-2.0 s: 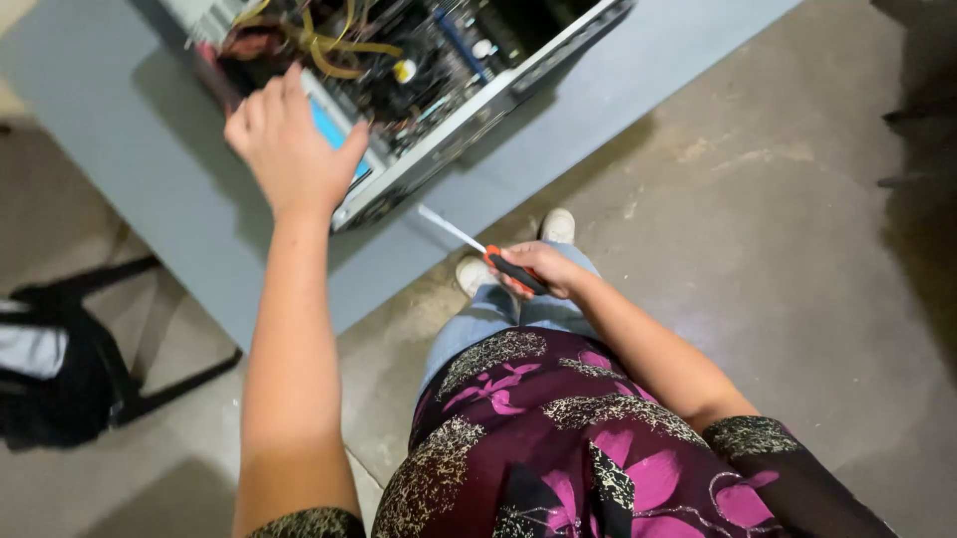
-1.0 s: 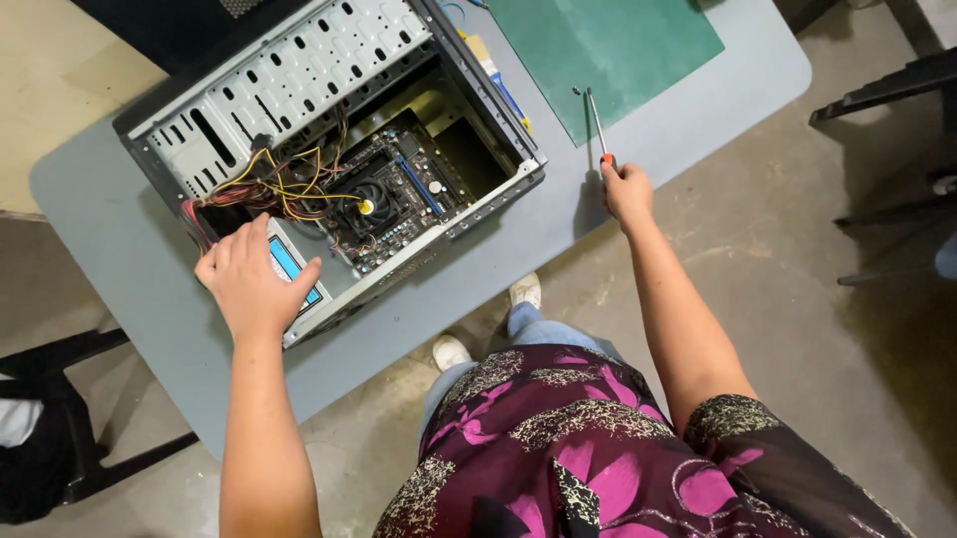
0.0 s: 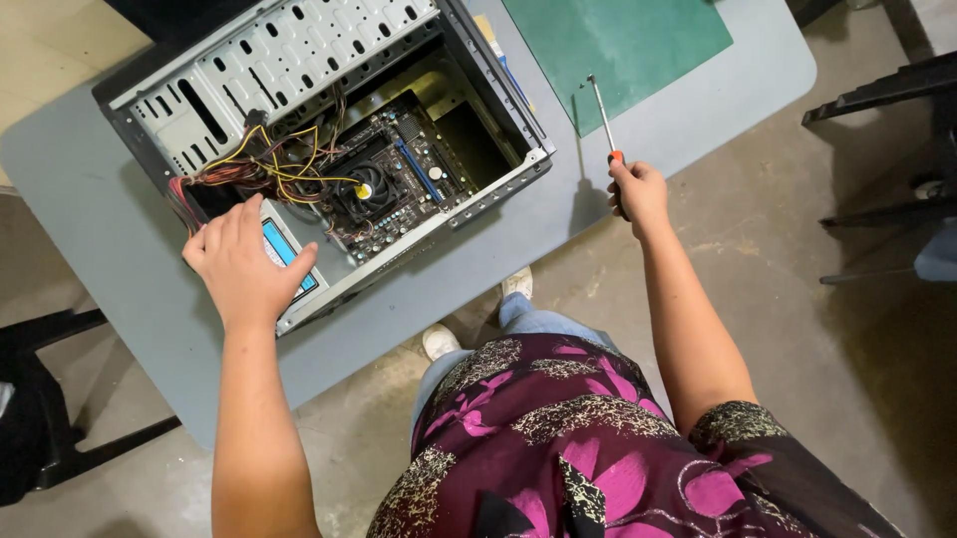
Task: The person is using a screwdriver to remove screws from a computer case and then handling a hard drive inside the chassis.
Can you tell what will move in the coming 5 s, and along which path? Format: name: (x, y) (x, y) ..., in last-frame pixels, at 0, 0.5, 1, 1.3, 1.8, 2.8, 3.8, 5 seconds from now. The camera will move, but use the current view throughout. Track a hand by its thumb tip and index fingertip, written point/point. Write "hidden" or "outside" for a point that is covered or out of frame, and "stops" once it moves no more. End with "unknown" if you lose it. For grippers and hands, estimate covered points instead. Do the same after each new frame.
orange and black screwdriver: (615, 154) (621, 149) (629, 151) (616, 206) (488, 326) (420, 341) (390, 317) (384, 311)
small metal screw: (591, 78) (595, 78) (602, 66) (569, 104) (392, 299) (336, 336) (314, 329) (308, 324)
left hand: (316, 243)/(258, 200) (318, 243)/(260, 200) (319, 239)/(259, 197) (317, 243)/(258, 198) (299, 238)/(245, 205) (310, 330)/(345, 317) (324, 323)/(345, 305) (325, 321)/(342, 308)
right hand: (614, 163)/(612, 178) (618, 156)/(618, 171) (635, 155)/(622, 172) (630, 213)/(611, 227) (498, 337)/(498, 343) (432, 347)/(439, 340) (408, 324)/(408, 307) (403, 318)/(403, 302)

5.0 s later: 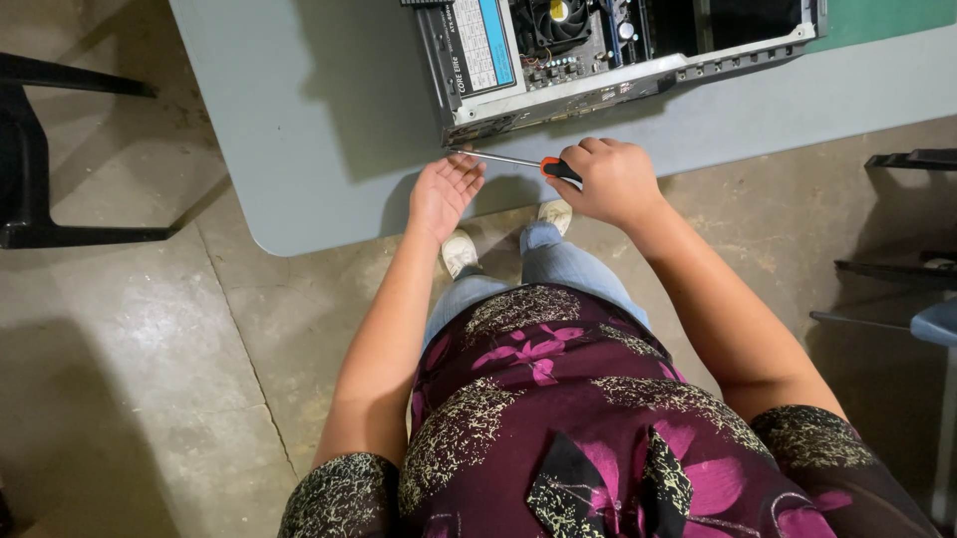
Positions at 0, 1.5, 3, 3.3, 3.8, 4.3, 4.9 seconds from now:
orange and black screwdriver: (540, 164) (542, 166) (529, 203) (516, 218) (505, 221) stops
left hand: (445, 159)/(466, 152) (448, 150)/(467, 147) (449, 150)/(469, 146) (462, 156)/(474, 150) (459, 154)/(470, 149) (462, 151)/(470, 147) (471, 153)/(476, 152)
right hand: (556, 179)/(569, 160) (558, 180)/(571, 162) (537, 221)/(550, 210) (523, 235)/(531, 228) (512, 239)/(517, 237) (511, 240)/(517, 238) (500, 242)/(505, 235)

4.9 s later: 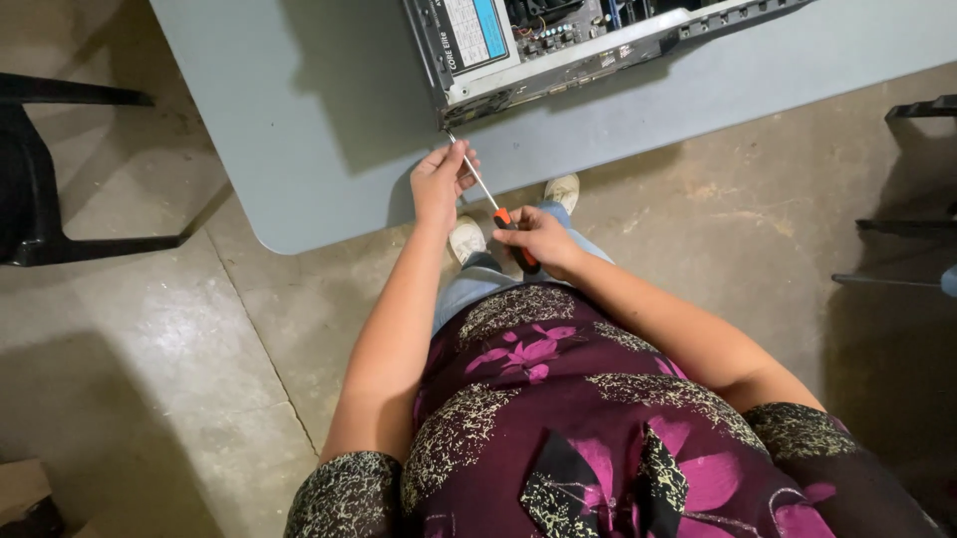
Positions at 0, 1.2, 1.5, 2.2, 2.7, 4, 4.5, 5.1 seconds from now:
orange and black screwdriver: (498, 212) (489, 223) (477, 222) stops
left hand: (458, 144)/(464, 142) (416, 15)/outside (416, 14)/outside (506, 118)/outside (513, 102)/outside (515, 101)/outside stops
right hand: (494, 233)/(500, 225) (501, 219)/(483, 241) (482, 229)/(473, 243) (477, 242)/(496, 242) (483, 240)/(483, 243) (491, 238)/(470, 244) (483, 246)/(482, 243) (495, 242)/(481, 248)

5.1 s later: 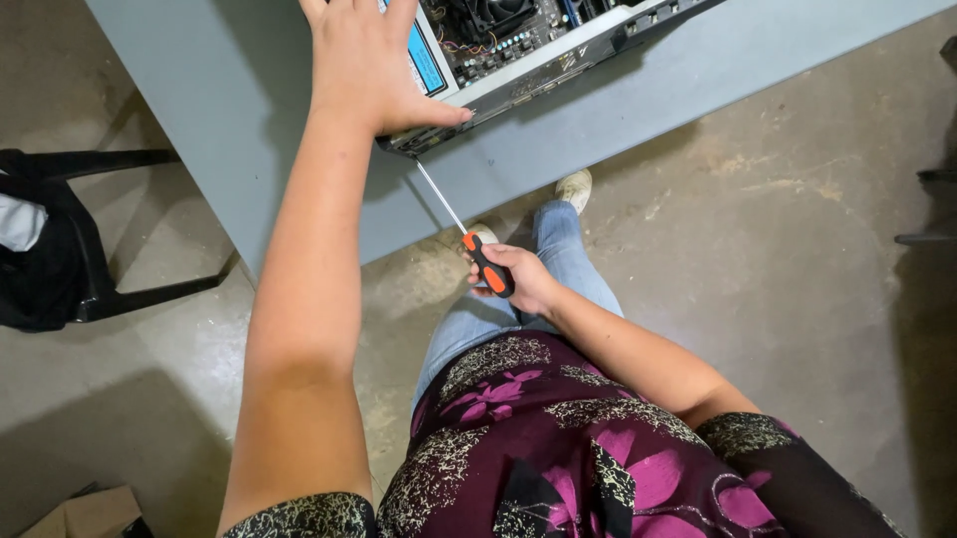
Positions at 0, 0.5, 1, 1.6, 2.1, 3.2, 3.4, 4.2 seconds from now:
right hand: (483, 250)/(470, 257) (481, 248)/(468, 255) (480, 252)/(481, 250) (472, 261)/(483, 254) (476, 239)/(468, 249) (476, 234)/(469, 254) (463, 254)/(476, 253) (469, 242)/(458, 258)

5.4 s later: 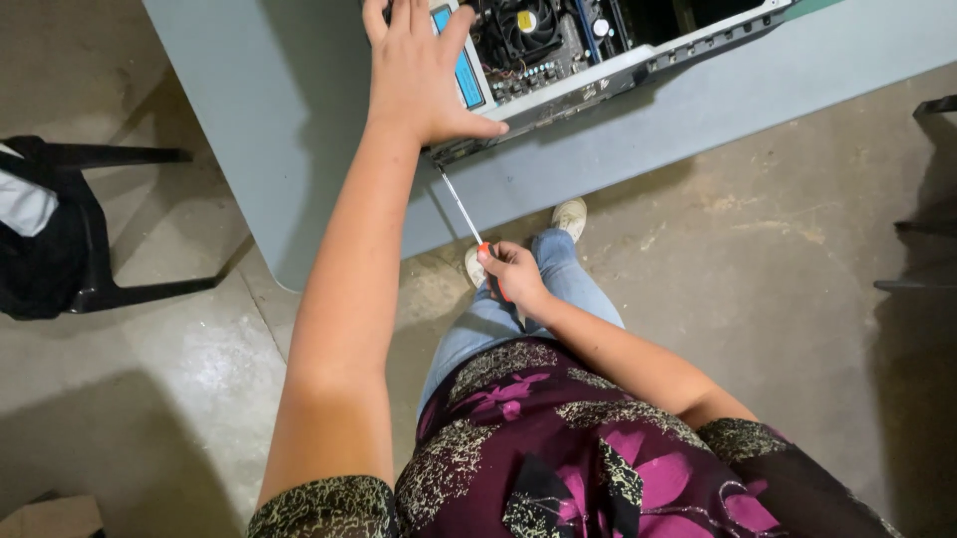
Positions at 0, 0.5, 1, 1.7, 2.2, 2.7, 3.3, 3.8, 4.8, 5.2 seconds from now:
orange and black screwdriver: (480, 244) (487, 243) (709, 203) outside outside outside outside (670, 104) (614, 147) (615, 140)
small metal screw: hidden hidden hidden outside outside outside outside (546, 142) (513, 201) (516, 202)
left hand: (503, 130)/(464, 14) (502, 132)/(467, 26) (510, 125)/(477, 15) (526, 15)/outside (515, 15)/outside (519, 14)/outside (500, 22)/outside (480, 26)/outside (480, 169)/(515, 172) (511, 186)/(521, 197)
right hand: (477, 252)/(492, 268) (497, 242)/(488, 263) (697, 218)/(692, 205) outside outside outside outside (681, 101)/(681, 85) (632, 124)/(633, 133) (634, 117)/(636, 126)

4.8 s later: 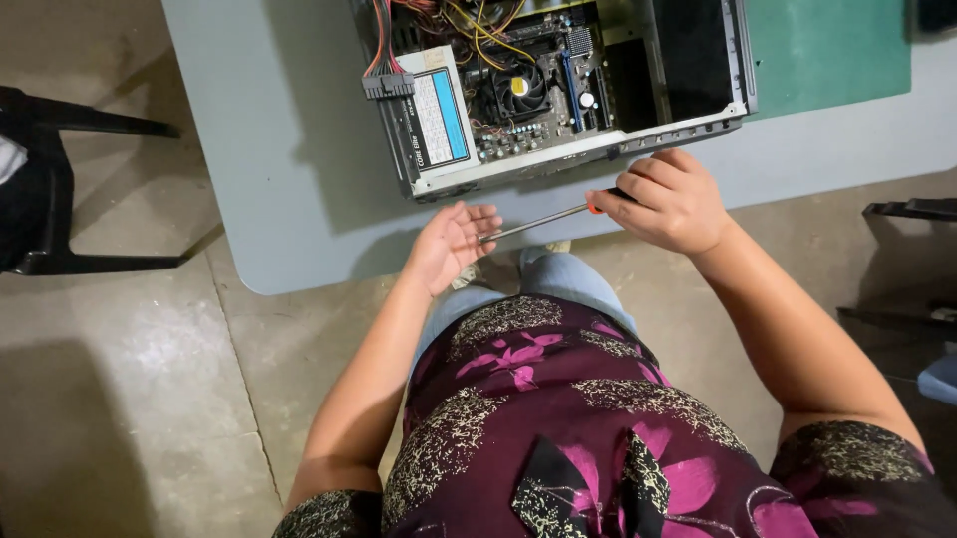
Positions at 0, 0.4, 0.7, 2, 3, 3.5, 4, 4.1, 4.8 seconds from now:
orange and black screwdriver: (580, 208) (582, 202) (579, 205) (584, 201) (543, 258) (527, 262) (519, 260) (519, 258) (511, 253)
small metal screw: (481, 241) (486, 239) (485, 241) (488, 209) (482, 193) (470, 186) (466, 178) (466, 175) (461, 171)
left hand: (458, 202)/(491, 209) (484, 223)/(493, 234) (491, 229)/(496, 234) (481, 203)/(491, 202) (468, 192)/(490, 192) (478, 207)/(439, 76) (438, 178)/(457, 38) stops
right hand: (599, 190)/(599, 198) (602, 184)/(603, 192) (598, 186)/(601, 195) (608, 192)/(598, 188) (540, 281)/(549, 254) (528, 286)/(531, 264) (518, 284)/(522, 263) (517, 280)/(521, 260) (507, 274)/(512, 254)

